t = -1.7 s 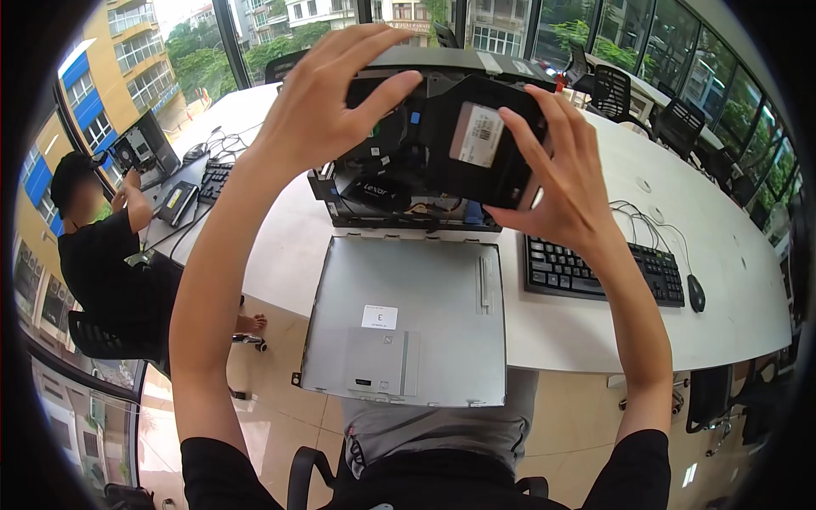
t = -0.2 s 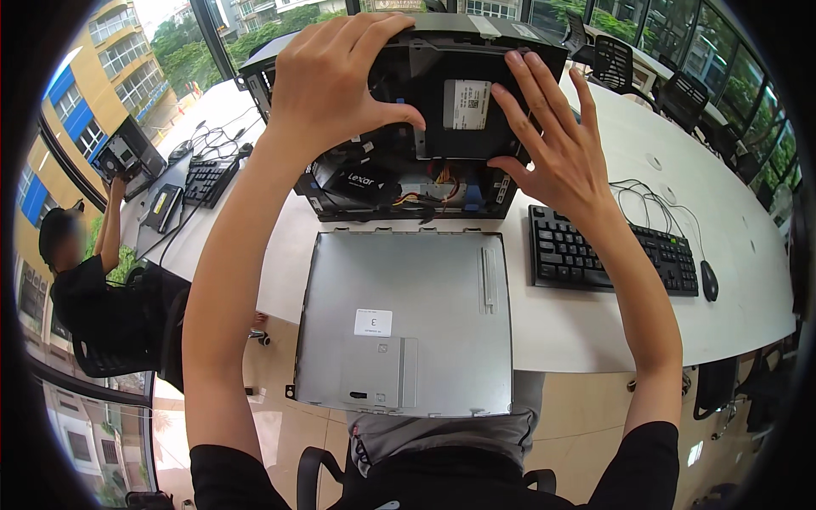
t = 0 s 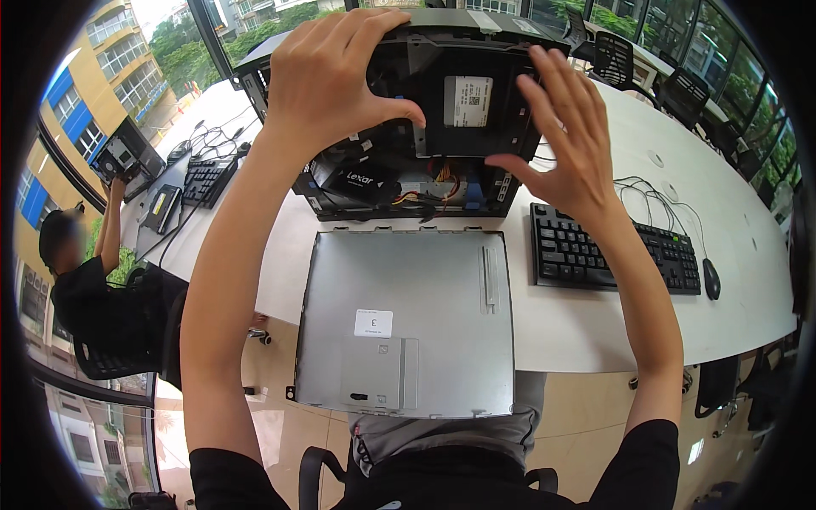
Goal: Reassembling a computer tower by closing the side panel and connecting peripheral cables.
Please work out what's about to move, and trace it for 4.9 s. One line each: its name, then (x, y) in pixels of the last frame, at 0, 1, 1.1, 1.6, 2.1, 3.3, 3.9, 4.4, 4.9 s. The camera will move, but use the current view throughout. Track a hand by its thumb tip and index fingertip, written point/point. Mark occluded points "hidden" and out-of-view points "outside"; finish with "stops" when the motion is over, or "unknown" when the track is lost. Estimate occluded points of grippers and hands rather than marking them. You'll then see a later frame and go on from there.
black computer tower: (402, 127) (405, 156) stops
black drive cage with white label: (474, 102) (472, 128) stops
left hand: (420, 110)/(417, 14) (365, 187)/(360, 113) (357, 306)/(353, 240) (343, 437)/(343, 377) (380, 265)/(378, 254) (415, 219)/(414, 212) (387, 203)/(400, 189) (403, 199)/(402, 189) (350, 247)/(357, 234)
right hand: (499, 159)/(517, 75) (534, 300)/(533, 259) (520, 379)/(512, 339) (508, 391)/(490, 374) (509, 370)/(499, 359) (512, 386)/(512, 351) (518, 383)/(523, 343) (517, 381)/(528, 334) (516, 381)/(530, 326)

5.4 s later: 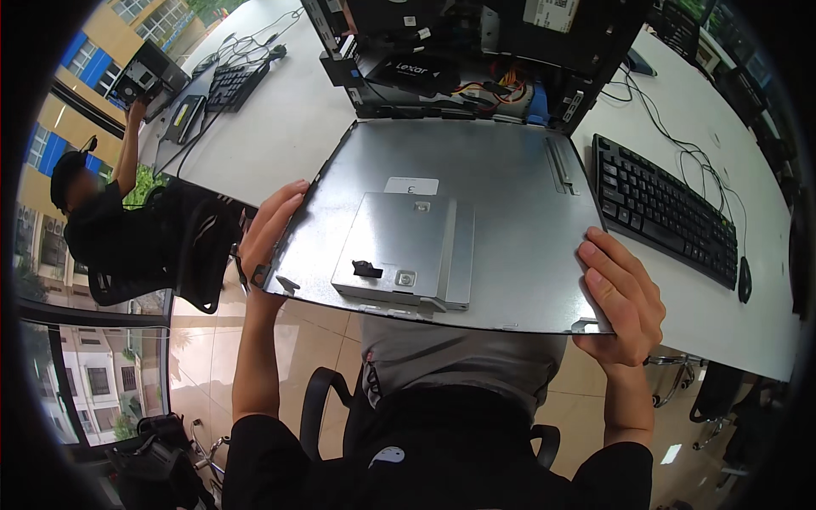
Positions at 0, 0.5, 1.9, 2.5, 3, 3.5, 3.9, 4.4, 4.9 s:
metal computer side panel: (440, 223) (434, 219) (457, 63) (446, 57) (456, 59) (448, 97) (450, 219) (448, 214) (446, 207)
left hand: (307, 226)/(297, 191) (306, 232)/(286, 204) (270, 80)/(264, 65) (268, 81)/(272, 64) (288, 64)/(299, 59) (313, 105)/(310, 93) (334, 205)/(336, 176) (328, 196)/(333, 168) (330, 174)/(328, 160)
right hand: (563, 332)/(589, 266) (563, 295)/(591, 253) (655, 79)/(654, 92) (638, 50)/(631, 51) (620, 56)/(609, 44) (567, 142)/(568, 126) (571, 223)/(570, 195) (569, 216)/(571, 187) (567, 211)/(577, 179)

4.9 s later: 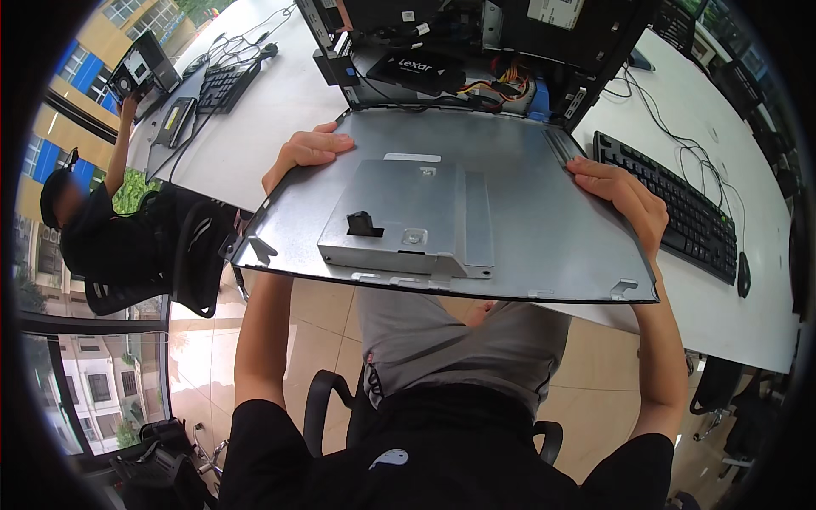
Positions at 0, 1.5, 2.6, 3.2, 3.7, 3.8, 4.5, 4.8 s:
black computer tower: (465, 48) (465, 48) (466, 1) (468, 10) (487, 18) (488, 26) (486, 78) (386, 86)
metal computer side panel: (449, 208) (463, 40) (465, 19) (465, 24) (484, 26) (486, 31) (426, 52) hidden
left hand: (330, 176)/(328, 162) (359, 57)/(343, 46) outside outside (398, 32)/(300, 11) (396, 31)/(305, 6) (371, 59)/(385, 49) (350, 53)/(403, 45)
right hand: (573, 213)/(583, 181) (581, 69)/(586, 54) outside outside (609, 27)/(592, 4) (617, 46)/(607, 10) (541, 192)/(561, 107) (473, 286)/(527, 153)

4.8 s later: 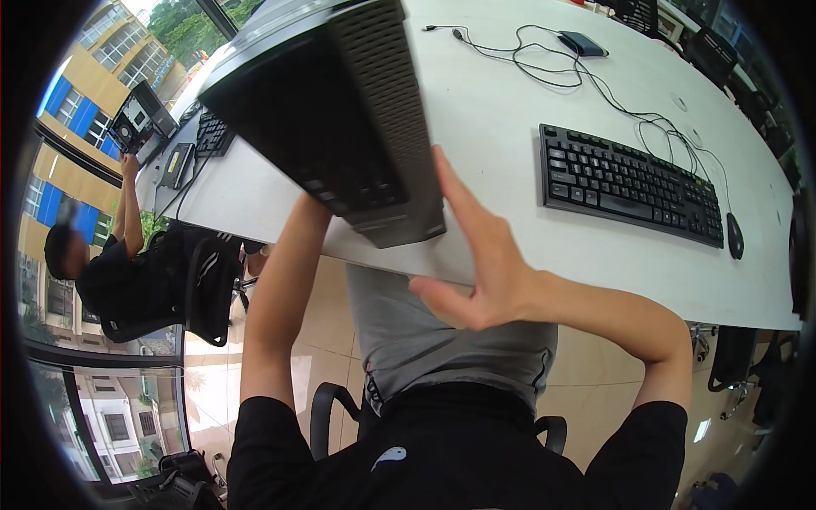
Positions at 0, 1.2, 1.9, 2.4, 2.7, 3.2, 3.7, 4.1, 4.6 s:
black computer tower: (338, 121) (331, 91) (339, 78) (342, 86) (342, 75) (374, 50) (380, 38) (292, 101) (342, 68)
black USB cable: (459, 36) (459, 36) (459, 36) (459, 36) (459, 36) (440, 34) (416, 33) (422, 40) (443, 23)
left hand: (312, 97)/(359, 81) outside outside outside outside outside outside outside outside
right hand: (424, 275)/(446, 154) (402, 269)/(405, 185) (394, 297)/(374, 248) (510, 207)/(502, 188) (487, 47)/(494, 52) (452, 44)/(461, 46) (425, 34)/(423, 41) (427, 50)/(419, 51) (446, 27)/(462, 38)

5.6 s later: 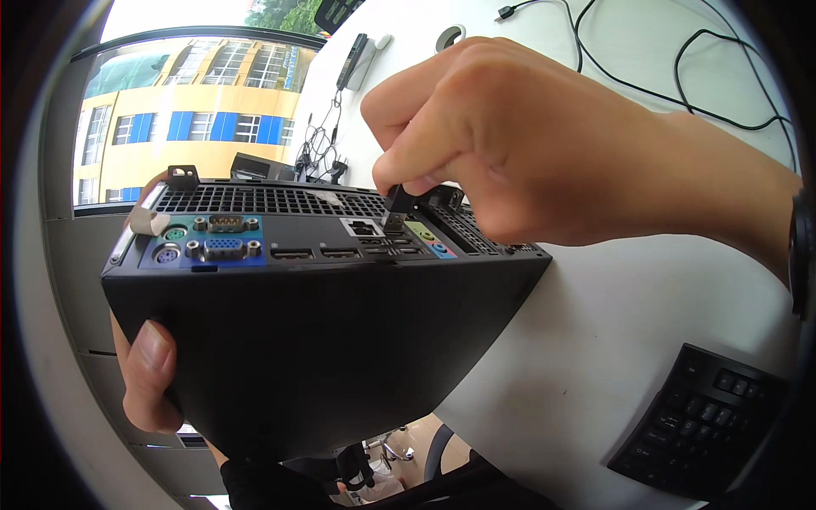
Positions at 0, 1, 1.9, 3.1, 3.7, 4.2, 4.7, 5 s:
black computer tower: (319, 325) (323, 325) (343, 322) (327, 330) (358, 310) (322, 328) (316, 337) (318, 326)
black USB cable: (399, 203) (410, 204) (427, 186) stops
black USB cable: (506, 11) (506, 11) (506, 11) hidden (292, 135) (352, 172) (385, 227) (407, 218)
left hand: (98, 314)/(180, 232) (140, 314)/(176, 231) (175, 295)/(199, 167) (194, 326)/(180, 199) (197, 297)/(199, 184) (153, 313)/(173, 211) (149, 308)/(180, 204) (139, 306)/(186, 220)
right hand: (471, 157)/(427, 179) (467, 211)/(509, 219) (425, 132)/(400, 133) outside (312, 90)/(338, 100) (426, 126)/(480, 152) (505, 214)/(512, 209) (442, 157)/(458, 166)

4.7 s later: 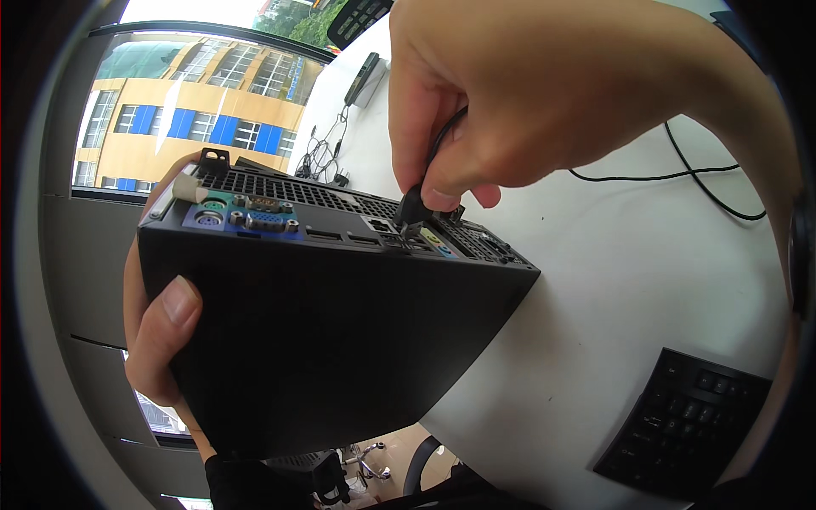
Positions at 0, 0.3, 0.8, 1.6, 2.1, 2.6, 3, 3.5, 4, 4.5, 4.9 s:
black computer tower: (325, 319) (325, 312) (319, 303) (331, 319) (329, 321) (327, 325) (328, 330) (320, 326) (329, 317) (318, 316) (311, 316)
black USB cable: (413, 208) (415, 219) (416, 210) (419, 218) (426, 213) (416, 210) (427, 211) (390, 205) stops
black power cord: (473, 138) (473, 138) (473, 138) (473, 138) (473, 138) (473, 138) (473, 138) (473, 138) (469, 148) (475, 147) (460, 181)
left hand: (177, 265)/(205, 185) (162, 265)/(206, 202) (144, 245)/(199, 182) (188, 279)/(199, 168) (197, 282)/(198, 177) (193, 290)/(198, 171) (198, 284)/(199, 169) (203, 284)/(200, 177) (201, 338)/(173, 218) (191, 359)/(153, 253) (177, 369)/(139, 265)
right hand: (504, 201)/(508, 207) (450, 168)/(462, 177) (475, 178)/(483, 191) (476, 191)/(455, 205) (467, 187)/(457, 187) (465, 197)/(494, 187) (440, 204)/(467, 181) (497, 121)/(483, 103) (489, 132)/(465, 145) (494, 129)/(458, 147) (469, 171)/(462, 164)

